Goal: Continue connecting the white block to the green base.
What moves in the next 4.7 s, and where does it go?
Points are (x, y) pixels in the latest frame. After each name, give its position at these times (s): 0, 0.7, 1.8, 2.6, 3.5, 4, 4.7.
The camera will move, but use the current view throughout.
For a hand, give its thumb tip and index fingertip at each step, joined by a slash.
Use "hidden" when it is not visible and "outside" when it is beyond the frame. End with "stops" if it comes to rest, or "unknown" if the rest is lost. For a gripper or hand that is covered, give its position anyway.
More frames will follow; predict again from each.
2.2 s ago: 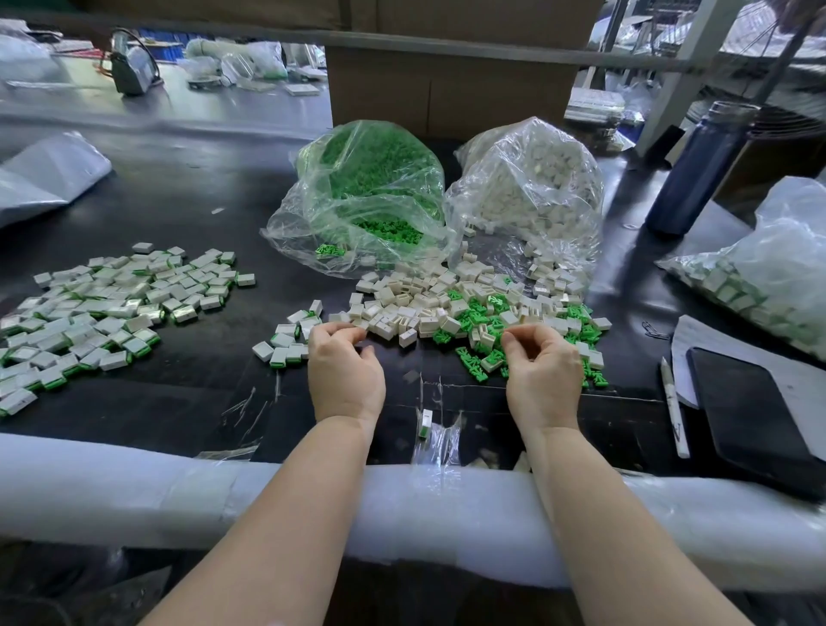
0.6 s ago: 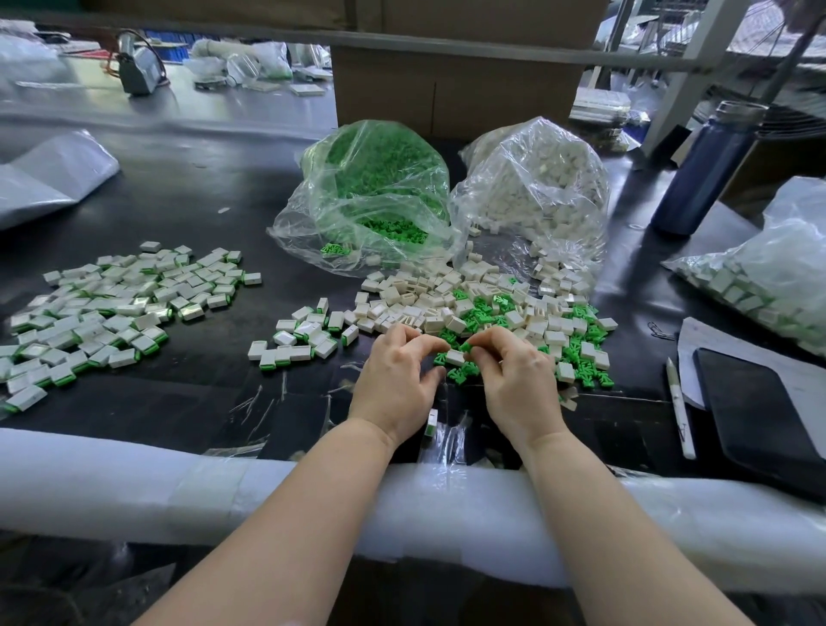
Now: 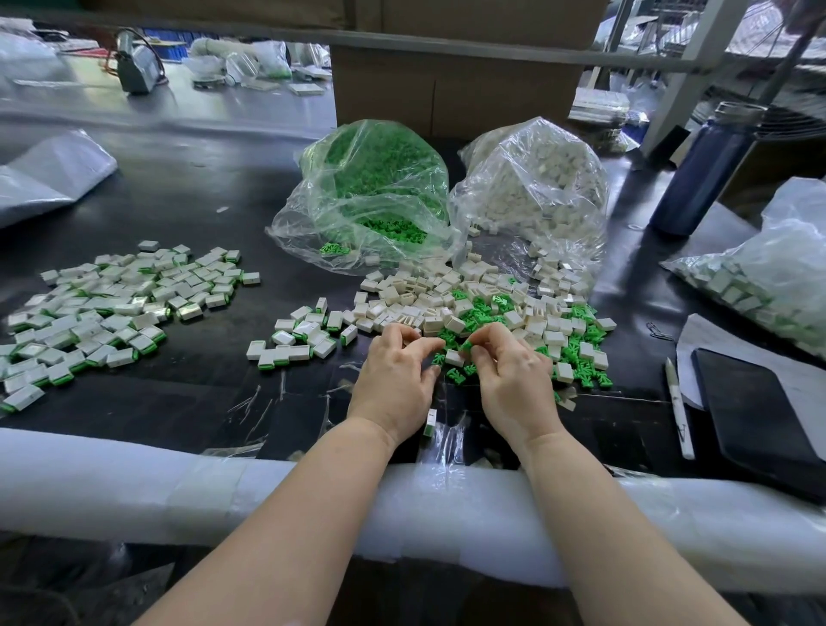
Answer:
white plastic block: hidden (436, 349) (444, 352) (447, 361) (450, 364) (446, 352) (449, 368)
green plastic base: hidden (474, 346) (457, 352) (455, 361) (458, 364) (453, 352) (454, 367)
left hand: (434, 359)/(440, 333) (434, 351)/(437, 342) (440, 349)/(449, 341) (441, 354)/(455, 353) (446, 356)/(464, 357) (444, 347)/(452, 351) (449, 361)/(456, 368)
right hand: (475, 345)/(463, 344) (482, 344)/(474, 347) (458, 354)/(458, 346) (456, 360)/(459, 351) (453, 361)/(460, 355) (455, 350)/(452, 353) (454, 359)/(454, 369)

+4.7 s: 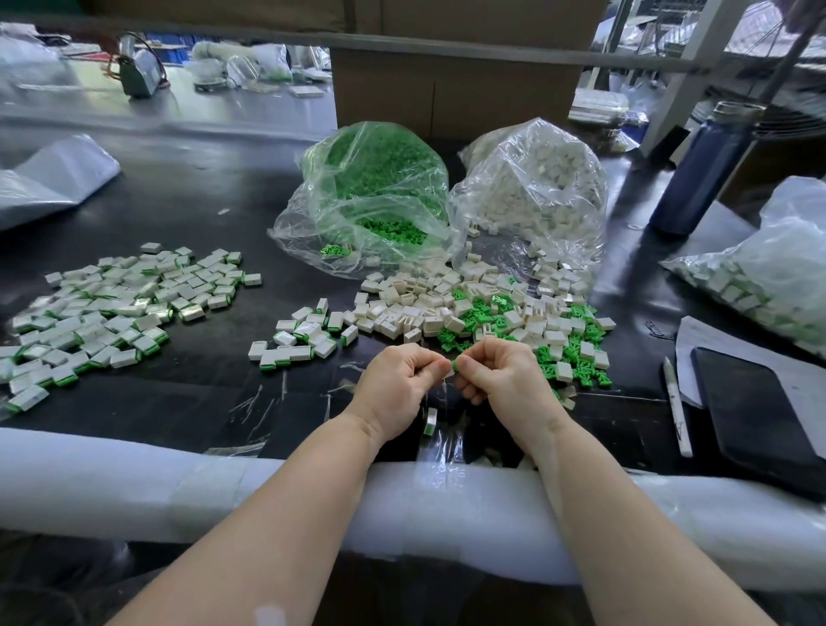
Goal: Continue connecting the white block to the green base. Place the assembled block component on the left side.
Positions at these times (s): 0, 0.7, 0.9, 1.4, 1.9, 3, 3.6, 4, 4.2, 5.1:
left hand: (449, 360)/(456, 368) (457, 356)/(460, 356) (446, 364)/(453, 361) (456, 360)/(460, 352) (446, 367)/(459, 355) (457, 376)/(464, 369) (454, 374)/(463, 366) (457, 375)/(463, 369) (457, 376)/(463, 368) (452, 358)/(456, 350)
right hand: (454, 359)/(454, 369) (449, 352)/(453, 359) (443, 358)/(449, 363) (444, 345)/(431, 365) (442, 348)/(431, 363) (443, 358)/(436, 370) (445, 356)/(436, 369) (444, 357)/(437, 372) (445, 356)/(439, 372) (457, 349)/(456, 351)

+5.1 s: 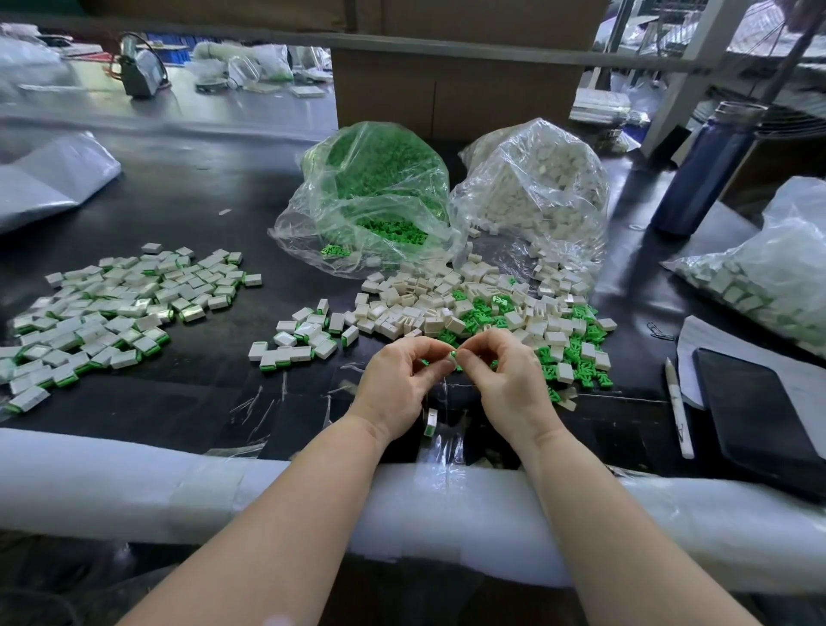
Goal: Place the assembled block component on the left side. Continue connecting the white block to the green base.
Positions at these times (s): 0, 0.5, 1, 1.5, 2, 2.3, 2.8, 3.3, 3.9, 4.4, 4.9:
white plastic block: (449, 358) hidden hidden hidden (362, 339) stops
green plastic base: (453, 355) hidden hidden hidden (368, 346) stops
white plastic block: hidden hidden hidden hidden (442, 352) (442, 354) (448, 361) (450, 362) (451, 362) (451, 373) (453, 382)
left hand: (453, 359)/(456, 351) (379, 336)/(379, 321) (391, 345)/(388, 326) (419, 346)/(418, 329) (442, 351)/(441, 347) (442, 350)/(441, 350) (452, 357)/(449, 356) (455, 358)/(454, 362) (450, 358)/(456, 357) (450, 366)/(457, 362) (453, 371)/(459, 370)
right hand: (457, 350)/(456, 352) (510, 337)/(509, 342) (519, 355)/(495, 317) (491, 335)/(492, 332) (455, 347)/(455, 343) (461, 352)/(460, 347) (459, 351)/(463, 347) (458, 353)/(463, 349) (458, 355)/(462, 355) (455, 372)/(459, 364) (453, 382)/(460, 372)

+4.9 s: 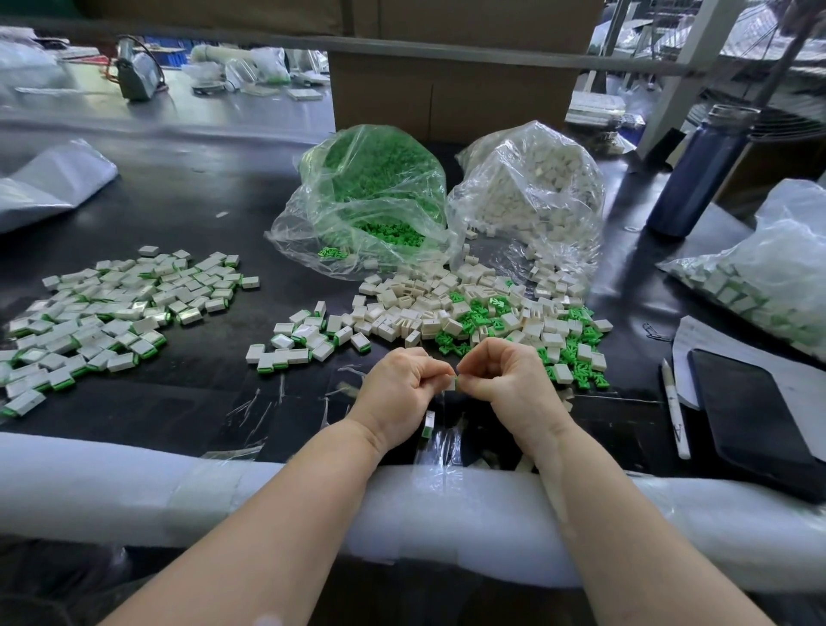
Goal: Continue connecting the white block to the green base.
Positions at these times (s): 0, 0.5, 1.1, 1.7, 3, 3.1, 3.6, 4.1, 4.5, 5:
white plastic block: (450, 383) (452, 388) (448, 369) (448, 371) (447, 369) (447, 371) (451, 362) (448, 359) (448, 375) (448, 376)
green plastic base: (456, 379) hidden hidden (451, 370) (451, 366) (451, 368) (457, 352) (453, 355) (452, 372) (452, 372)
left hand: (450, 373)/(456, 372) (453, 378)/(461, 377) (458, 382)/(456, 361) (449, 368)/(455, 373) (445, 363)/(451, 365) (447, 365)/(450, 367) (452, 359)/(456, 352) (447, 357)/(452, 353) (448, 370)/(449, 373) (448, 372)/(452, 377)
right hand: (450, 384)/(457, 374) (454, 388)/(459, 378) (457, 358)/(457, 356) (451, 363)/(451, 372) (450, 361)/(449, 370) (450, 364)/(449, 374) (456, 357)/(449, 345) (454, 355)/(453, 357) (451, 369)/(451, 377) (452, 371)/(453, 380)

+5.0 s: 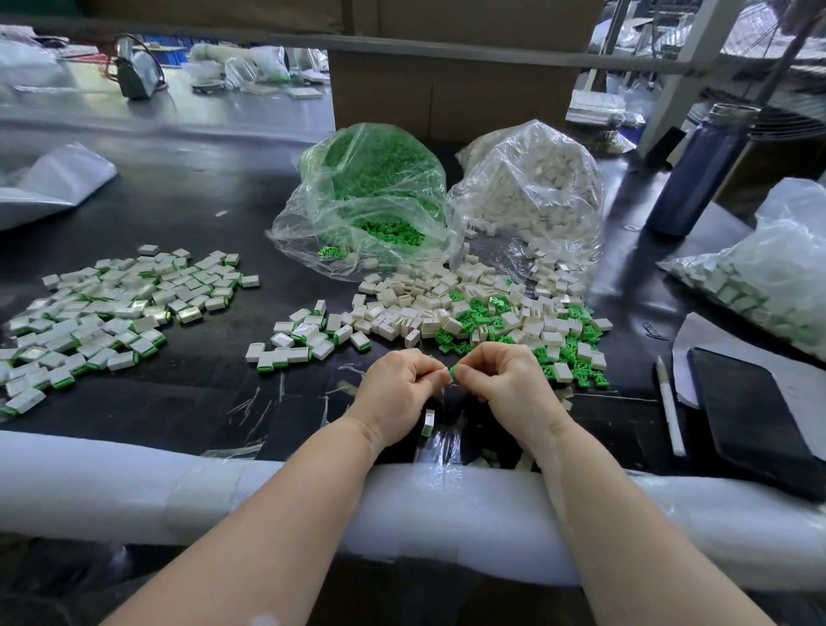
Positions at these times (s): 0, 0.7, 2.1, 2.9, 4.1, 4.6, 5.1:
white plastic block: (448, 374) (446, 360) hidden hidden hidden hidden (446, 355)
green plastic base: (452, 370) (451, 354) hidden hidden hidden hidden (449, 353)
left hand: (448, 371)/(452, 376) (453, 359)/(461, 353) (453, 376)/(467, 369) (454, 377)/(468, 370) (452, 375)/(464, 367) (453, 374)/(463, 367) (452, 358)/(458, 353)
right hand: (452, 369)/(453, 378) (448, 356)/(453, 358) (444, 363)/(437, 368) (446, 365)/(439, 368) (446, 362)/(436, 367) (446, 359)/(439, 369) (453, 353)/(451, 348)

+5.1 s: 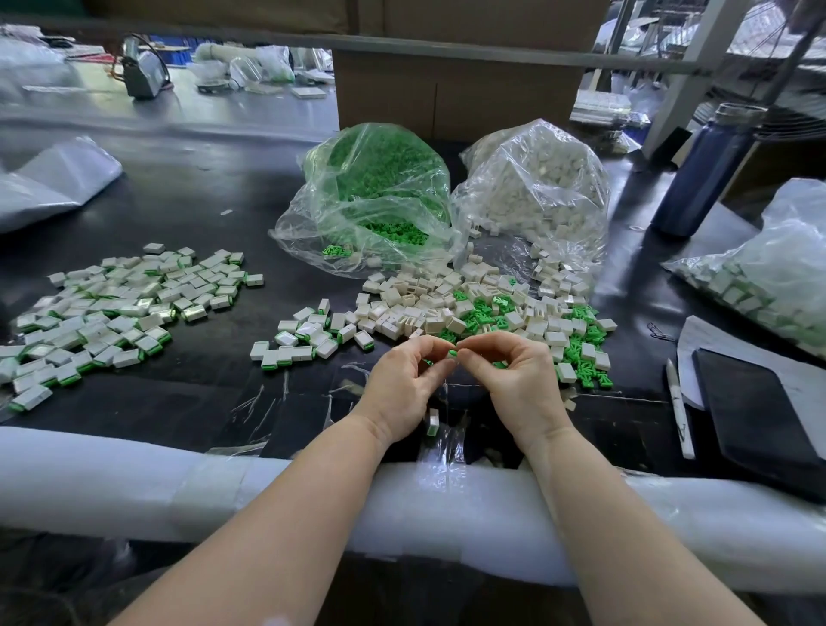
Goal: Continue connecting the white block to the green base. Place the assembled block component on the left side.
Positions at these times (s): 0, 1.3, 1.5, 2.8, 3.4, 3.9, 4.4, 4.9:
white plastic block: (450, 355) hidden hidden (353, 331) stops
green plastic base: (453, 352) hidden hidden (351, 338) stops
white plastic block: hidden hidden hidden (429, 348) (446, 355) (448, 365) (448, 370) (448, 350)
green plastic base: hidden hidden hidden (448, 346) (457, 354) (455, 362) (456, 367) (456, 354)
left hand: (456, 357)/(462, 352) (397, 347)/(372, 330) (404, 347)/(389, 321) (436, 350)/(450, 343) (443, 352)/(450, 349) (442, 357)/(458, 357) (443, 360)/(462, 364) (448, 346)/(454, 351)
right hand: (456, 353)/(455, 347) (478, 346)/(479, 353) (466, 347)/(462, 350) (459, 354)/(450, 346) (458, 354)/(458, 351) (456, 363)/(456, 355) (454, 366)/(457, 359) (459, 349)/(455, 351)

